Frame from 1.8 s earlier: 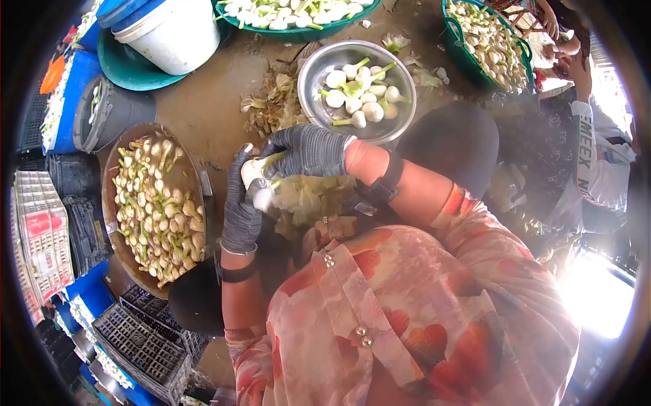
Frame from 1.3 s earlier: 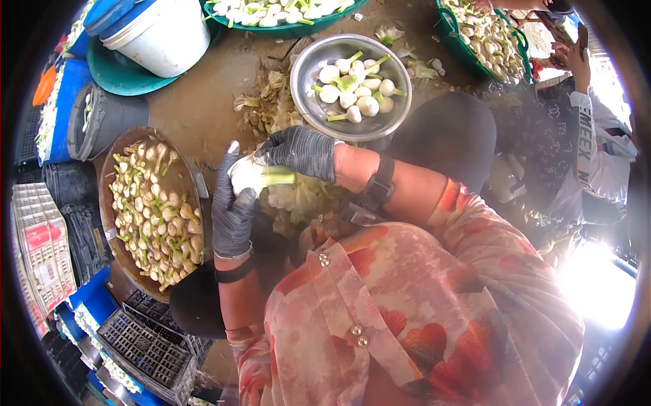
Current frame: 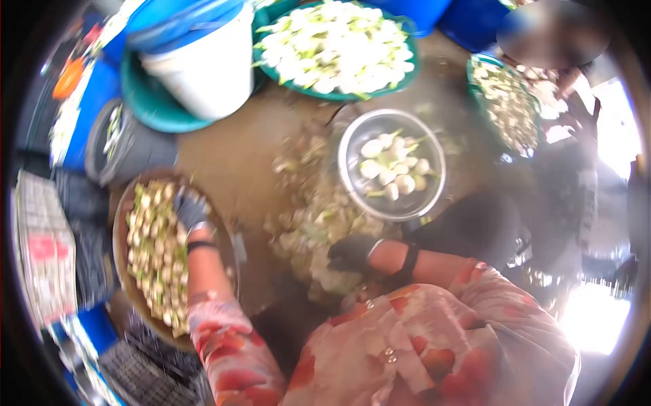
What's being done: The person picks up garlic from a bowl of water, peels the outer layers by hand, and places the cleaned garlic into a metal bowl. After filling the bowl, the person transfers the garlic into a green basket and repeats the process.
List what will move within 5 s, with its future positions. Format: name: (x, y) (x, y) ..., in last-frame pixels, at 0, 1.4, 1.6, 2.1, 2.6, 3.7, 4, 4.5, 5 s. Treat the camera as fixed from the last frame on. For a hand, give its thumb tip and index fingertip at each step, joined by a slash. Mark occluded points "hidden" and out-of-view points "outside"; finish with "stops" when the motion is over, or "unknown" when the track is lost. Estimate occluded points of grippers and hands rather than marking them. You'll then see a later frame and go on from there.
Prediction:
left hand: (185, 194)/(185, 187) (330, 253)/(308, 226) (316, 260)/(298, 228) (304, 258)/(297, 231) (307, 251)/(306, 233) (335, 250)/(322, 233) (333, 255)/(323, 233) (357, 255)/(353, 237) (360, 254)/(349, 221)
right hand: (331, 267)/(336, 259) (335, 234)/(339, 230) (337, 221)/(330, 229) (330, 246)/(328, 234) (338, 244)/(338, 234) (334, 242)/(333, 236) (342, 249)/(341, 237) (333, 231)/(331, 219) (326, 230)/(322, 221)

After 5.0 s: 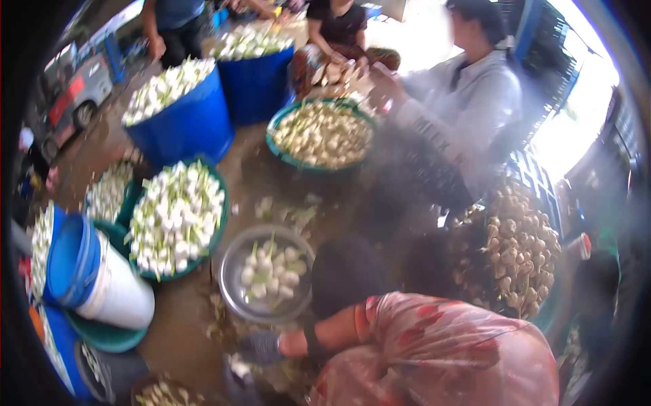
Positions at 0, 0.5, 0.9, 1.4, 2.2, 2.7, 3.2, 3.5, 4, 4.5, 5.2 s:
garlic bulb with slender green stem: (239, 366) (227, 368) (221, 352) (199, 290) (211, 301) (186, 320) hidden hidden hidden hidden hidden
large garlic bulb with pale stem: hidden hidden hidden hidden hidden hidden hidden hidden (187, 390) (222, 379) (222, 384)
left hand: (249, 369)/(228, 355) (221, 366)/(219, 362) (228, 350)/(219, 347) (188, 278)/(192, 279) (197, 291)/(203, 284) (179, 314)/(183, 309) (169, 384)/(167, 383) (199, 393)/(194, 392) (189, 397)/(184, 387) (232, 380)/(214, 373) (218, 389)/(211, 376)
right hand: (246, 360)/(242, 355) (268, 380)/(269, 372) (247, 355)/(243, 348) (262, 364)/(266, 358) (247, 352)/(253, 349) (264, 376)/(262, 372) (264, 372)/(267, 367) (253, 372)/(259, 365) (218, 373)/(215, 365) (222, 368)/(224, 363) (225, 354)/(229, 354)

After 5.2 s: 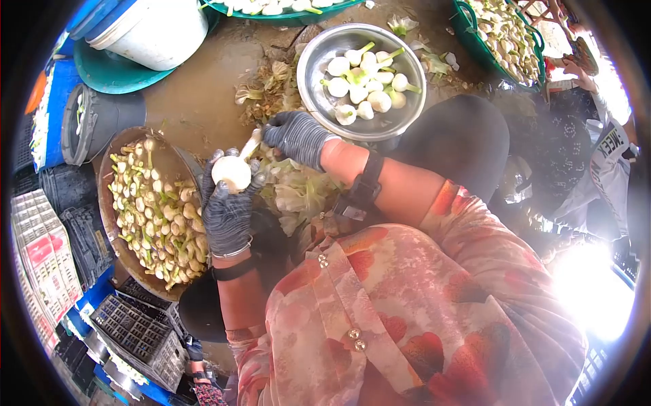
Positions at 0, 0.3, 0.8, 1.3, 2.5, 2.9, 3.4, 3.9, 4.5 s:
large garlic bulb with pale stem: (231, 174) (224, 179) (242, 174) (251, 170) (259, 162) (228, 138) hidden hidden hidden
round white garlic bulb: hidden hidden hidden hidden hidden hidden hidden (182, 184) (242, 156)
left hand: (222, 181)/(222, 156) (206, 190)/(221, 164) (270, 192)/(240, 163) (269, 184)/(247, 152) (269, 159)/(265, 151) (234, 124)/(228, 122) (172, 150)/(171, 145) (185, 183)/(182, 176) (251, 167)/(230, 142)
right hand: (264, 135)/(267, 136) (257, 132)/(256, 121) (251, 162)/(258, 157) (257, 157)/(261, 156) (275, 163)/(273, 146) (296, 182)/(303, 182) (267, 175)/(270, 172) (260, 175)/(267, 172) (257, 142)/(268, 140)

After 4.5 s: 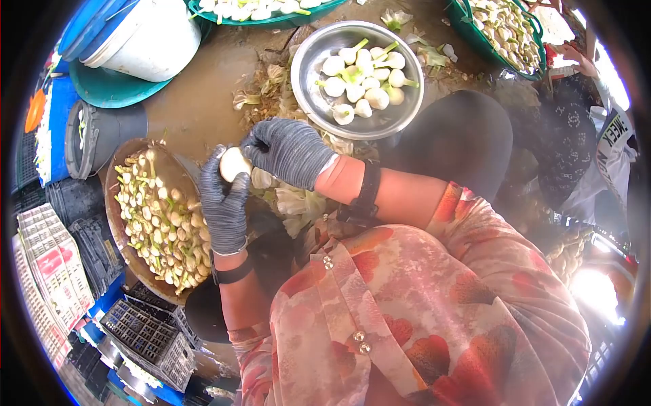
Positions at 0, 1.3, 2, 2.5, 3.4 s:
round white garlic bulb: (235, 164) (251, 175) (244, 169) (249, 160) hidden
left hand: (244, 175)/(223, 151) (262, 186)/(241, 150) (257, 175)/(231, 147) (246, 160)/(240, 145) (251, 80)/(249, 68)
right hand: (247, 150)/(259, 147) (260, 159)/(264, 156) (254, 168)/(265, 161) (274, 172)/(278, 164) (267, 187)/(274, 181)

